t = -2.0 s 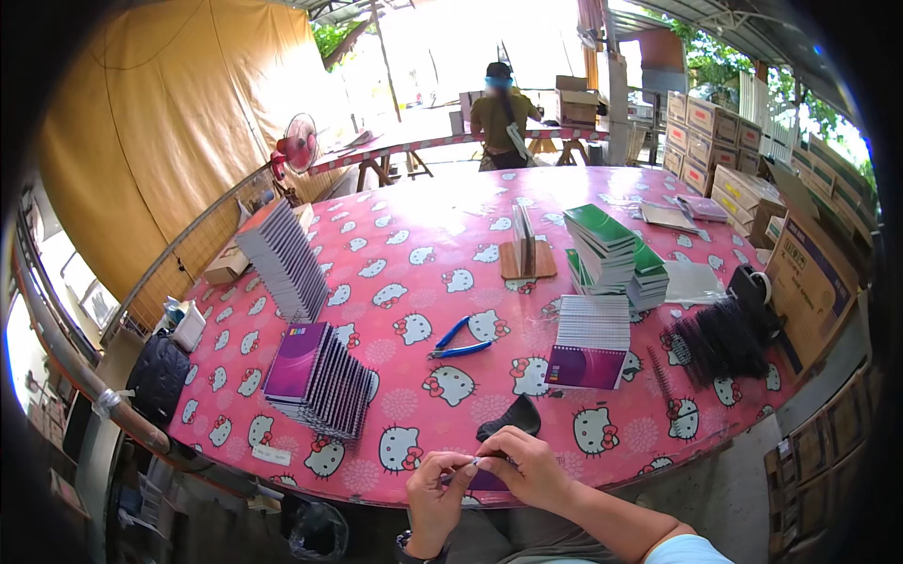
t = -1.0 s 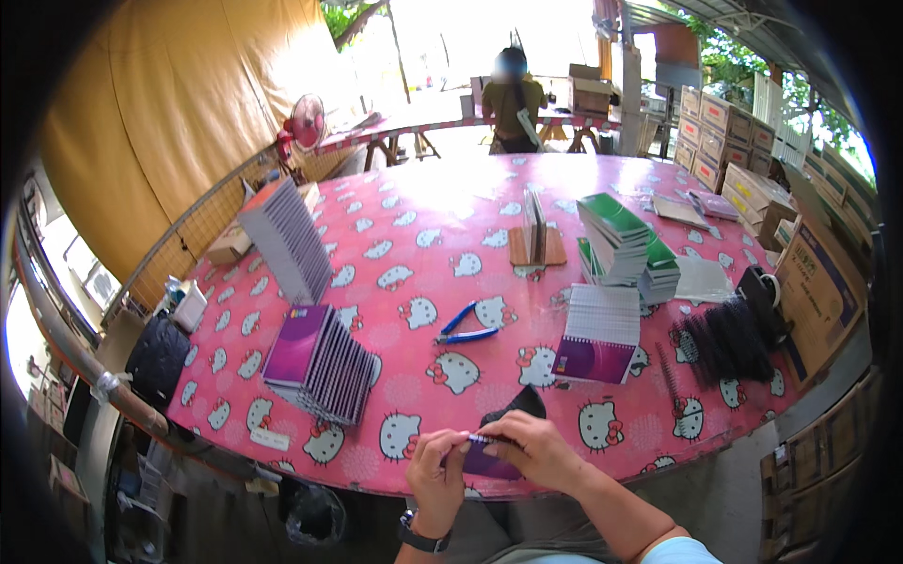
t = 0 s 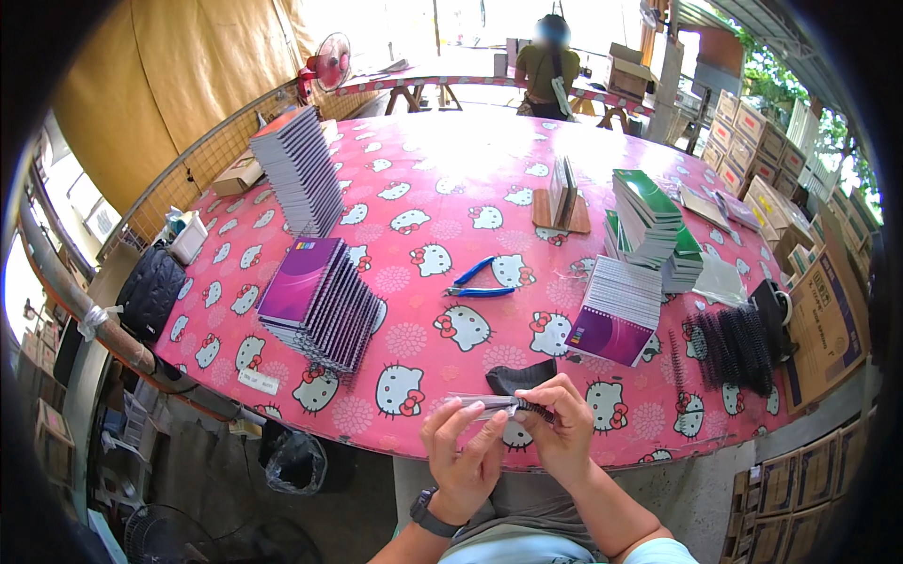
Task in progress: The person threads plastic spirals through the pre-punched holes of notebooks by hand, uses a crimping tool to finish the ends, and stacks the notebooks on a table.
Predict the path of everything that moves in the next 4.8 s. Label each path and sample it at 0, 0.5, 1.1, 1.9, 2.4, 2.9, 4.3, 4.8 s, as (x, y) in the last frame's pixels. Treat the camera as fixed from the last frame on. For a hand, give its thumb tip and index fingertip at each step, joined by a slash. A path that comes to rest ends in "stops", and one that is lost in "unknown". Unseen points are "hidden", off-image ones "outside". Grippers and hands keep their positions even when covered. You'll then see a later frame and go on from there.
purple notebook: (497, 409) (496, 424) (500, 435) (496, 440) (499, 430) (500, 431) (491, 442) (444, 430)
left hand: (494, 430)/(502, 417) (485, 416)/(478, 408) (485, 413)/(481, 401) (479, 413)/(481, 405) (488, 413)/(486, 407) (485, 409)/(479, 403) (482, 439)/(479, 428) (457, 422)/(442, 403)
right hand: (510, 412)/(520, 396) (498, 421)/(508, 399) (497, 422)/(506, 405) (490, 417)/(496, 405) (497, 419)/(501, 403) (501, 412)/(495, 391) (484, 448)/(493, 424) (460, 421)/(459, 408)

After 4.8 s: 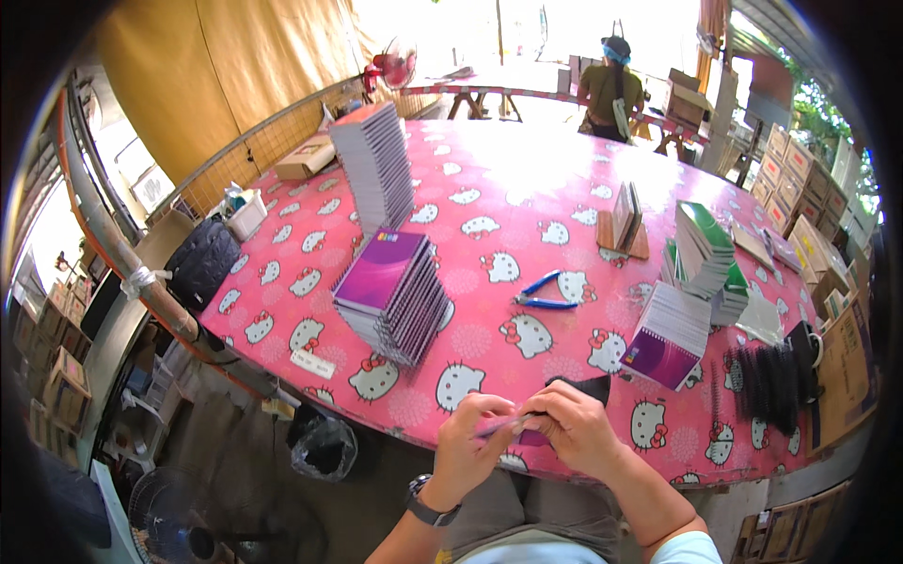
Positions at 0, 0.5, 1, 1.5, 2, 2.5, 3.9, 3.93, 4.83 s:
purple notebook: (514, 429) (351, 264) (381, 272) (375, 264) stops
purple notebook: (657, 360) (657, 360) (657, 360) (657, 360) (657, 360) (658, 344) (553, 425) stops
black plastic spiral: hidden hidden hidden hidden hidden hidden (711, 377) (709, 377) (608, 423)
left hand: (518, 424)/(508, 404) (326, 268)/(308, 252) (338, 267)/(351, 260) (281, 300)/(287, 284) (475, 420)/(471, 411) (497, 420)/(487, 401) (551, 433)/(568, 423) (552, 434)/(567, 424) (565, 432)/(568, 417)
right hand: (525, 423)/(527, 409) (448, 228)/(458, 204) (415, 233)/(417, 239) (436, 318)/(442, 277) (573, 376)/(569, 336) (663, 339)/(668, 328) (710, 368)/(716, 367) (709, 368)/(715, 367) (601, 432)/(600, 415)

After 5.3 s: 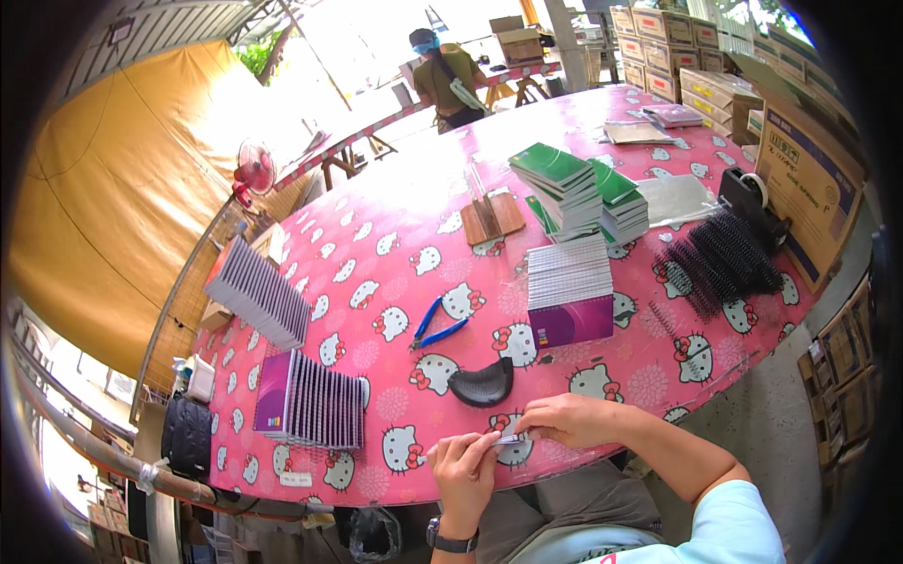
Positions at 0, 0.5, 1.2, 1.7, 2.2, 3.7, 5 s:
black curved hand tool: (483, 385) (483, 385) (483, 385) (483, 385) (483, 385) (515, 401) (527, 410)
black plastic spiral: (533, 430) (528, 436) (518, 442) (509, 441) (504, 444) (562, 448) (575, 443)
right hand: (535, 441)/(518, 432) (530, 442)/(526, 429) (525, 443)/(519, 432) (519, 441)/(515, 432) (514, 443)/(502, 436) (527, 424)/(517, 407) (525, 441)/(521, 395)

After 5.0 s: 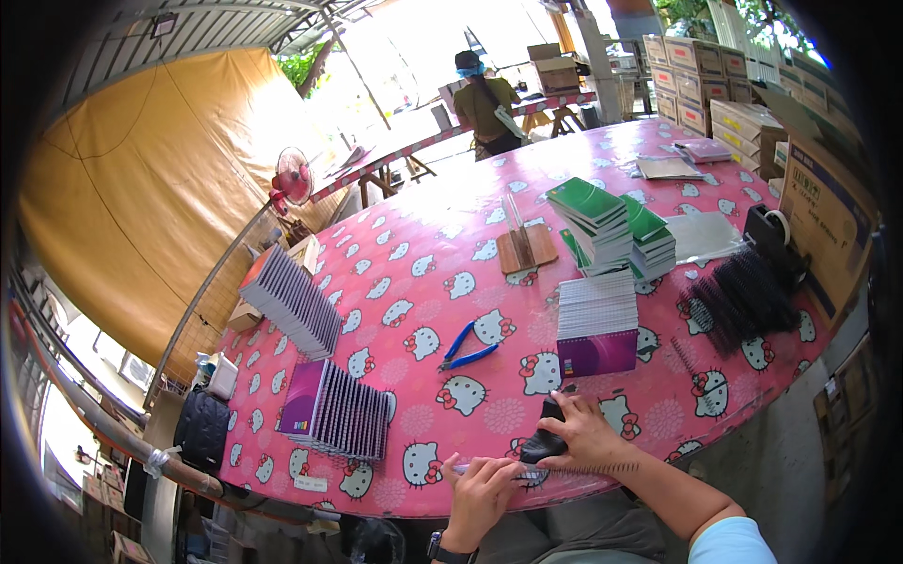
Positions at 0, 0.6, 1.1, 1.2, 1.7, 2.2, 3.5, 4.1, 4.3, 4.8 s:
purple notebook: (494, 470) (479, 473) (471, 479) (474, 478) (498, 477) (500, 478) (486, 476) (470, 498) (449, 499) (313, 430)
black curved hand tool: (546, 436) (529, 466) (518, 456) (528, 450) (521, 446) (502, 424) stops
black plastic spiral: (590, 470) (563, 479) (540, 482) (544, 481) (530, 471) (509, 469) (489, 468) (460, 478) (444, 483) (339, 436)
left hand: (523, 479)/(520, 467) (507, 483)/(496, 458) (501, 474)/(446, 448) (493, 473)/(438, 447) (486, 473)/(478, 461) (493, 472)/(484, 459) (476, 471)/(469, 461) (470, 481)/(463, 476) (462, 481)/(452, 477) (332, 450)/(320, 436)
right hand: (542, 466)/(542, 422) (538, 468)/(527, 457) (536, 468)/(523, 458) (536, 460)/(525, 449) (529, 451)/(514, 452) (516, 450)/(511, 415) (482, 474)/(478, 456) (467, 483)/(470, 468) (459, 485)/(457, 472) (335, 364)/(342, 357)

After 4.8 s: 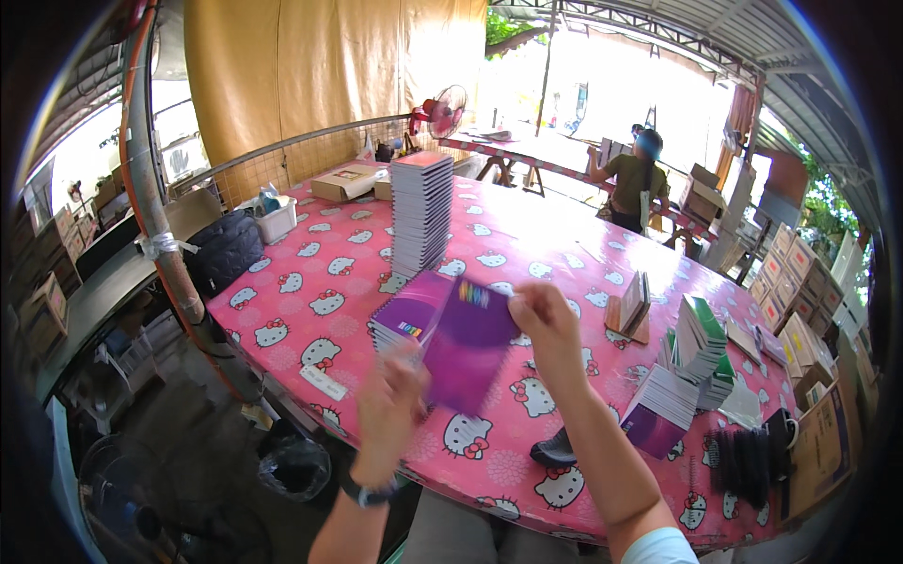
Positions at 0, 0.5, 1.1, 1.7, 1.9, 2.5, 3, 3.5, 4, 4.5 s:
purple notebook: (467, 345) (420, 306) (427, 303) stops
purple notebook: (652, 430) (652, 430) (652, 430) (651, 426) (629, 431) (545, 471) (557, 476) stops
black curved hand tool: (555, 450) (555, 450) (574, 439) stops
black plastic spiral: (501, 369) (441, 325) (455, 317) stops
black plastic spiral: (693, 475) (693, 475) (693, 475) (693, 475) (693, 475) (693, 475) (687, 467) (624, 483) (596, 482) (598, 490)
left hand: (433, 373)/(419, 351) (360, 292)/(391, 292) (364, 425)/(365, 411) (469, 459)/(469, 452) (547, 455)/(541, 431) (544, 473)/(551, 450) (552, 482)/(570, 478) (556, 485)/(569, 476) (556, 490)/(565, 479) (563, 493)/(573, 482)
right hand: (509, 300)/(512, 299) (458, 274)/(449, 275) (559, 462)/(562, 427) (655, 420)/(663, 411) (630, 438)/(636, 431) (558, 463)/(560, 452) (676, 464)/(685, 461) (617, 483)/(617, 464) (589, 480)/(590, 465) (585, 497)/(588, 483)

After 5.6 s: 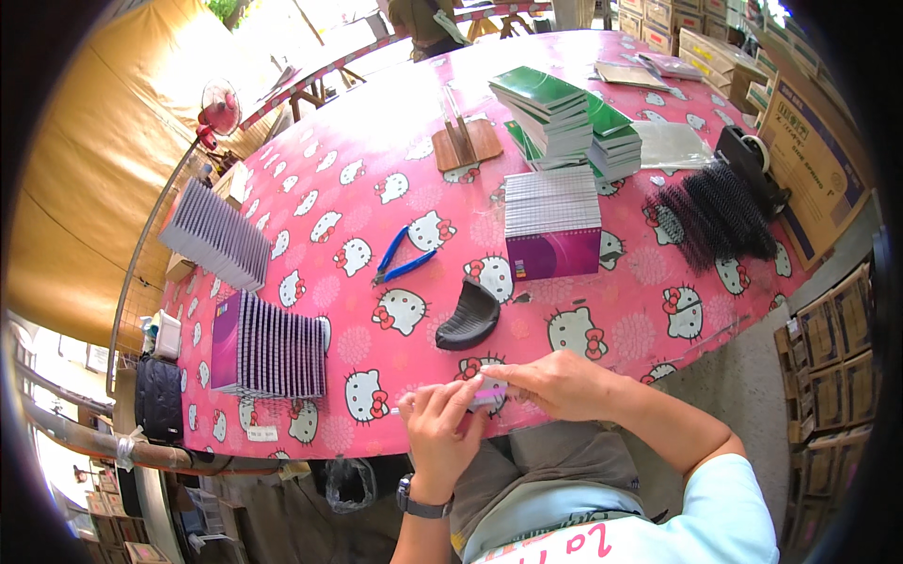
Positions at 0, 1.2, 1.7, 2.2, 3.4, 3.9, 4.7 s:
purple notebook: (459, 399) (447, 395) (444, 401) (449, 381) (466, 397) (474, 393) (417, 422)
black curved hand tool: (468, 317) (463, 343) (509, 408) (486, 376) (462, 377) (458, 350) (490, 373)
black plastic spiral: (515, 393) (525, 393) (547, 403) (541, 390) (510, 402) (472, 386) (403, 410)
left hand: (484, 405)/(481, 381) (488, 408)/(473, 392) (472, 405)/(461, 400) (472, 390)/(448, 356) (443, 394)/(431, 381) (436, 391)/(426, 371) (407, 414)/(394, 404)
right hand: (513, 398)/(487, 367) (458, 362)/(459, 332) (518, 409)/(492, 394) (513, 376)/(484, 371) (488, 386)/(466, 377) (478, 367)/(461, 345) (402, 426)/(396, 403)

